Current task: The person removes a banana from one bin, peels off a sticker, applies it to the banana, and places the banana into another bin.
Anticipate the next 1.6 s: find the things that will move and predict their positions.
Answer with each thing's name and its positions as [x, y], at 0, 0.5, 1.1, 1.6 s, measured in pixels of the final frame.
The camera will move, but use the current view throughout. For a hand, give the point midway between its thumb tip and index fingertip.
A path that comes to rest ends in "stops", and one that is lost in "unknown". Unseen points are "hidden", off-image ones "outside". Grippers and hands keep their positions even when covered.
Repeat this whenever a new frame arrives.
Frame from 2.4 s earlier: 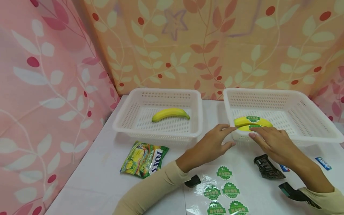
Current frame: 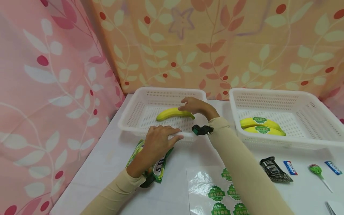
yellow banana: [175, 112] [174, 115] [174, 117] [177, 105]
right hand: [179, 106] [179, 113] [182, 119] [185, 110]

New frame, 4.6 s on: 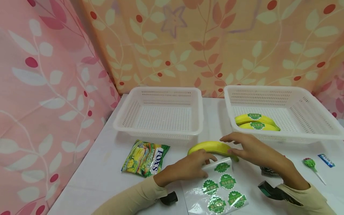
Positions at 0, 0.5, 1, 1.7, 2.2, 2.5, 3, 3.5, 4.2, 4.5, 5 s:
round green sticker: [222, 167] [220, 162] [219, 160] [225, 155] [215, 152] [213, 151] [214, 147] [213, 149] [210, 152] stops
left hand: [212, 171] [213, 163] [213, 164] [220, 163] [213, 155] [210, 153] [210, 148] [209, 150] [209, 150] [209, 153] [208, 154]
right hand: [224, 148] [221, 164] [222, 167] [228, 156] [218, 159] [217, 152] [219, 145] [217, 148] [212, 152] [211, 155] [212, 156]

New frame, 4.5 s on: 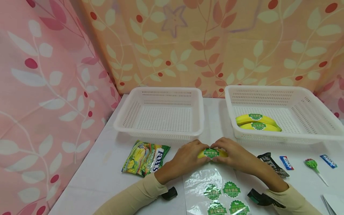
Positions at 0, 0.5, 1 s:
left hand: [210, 154] [209, 155] [221, 151]
right hand: [211, 156] [212, 156] [220, 159]

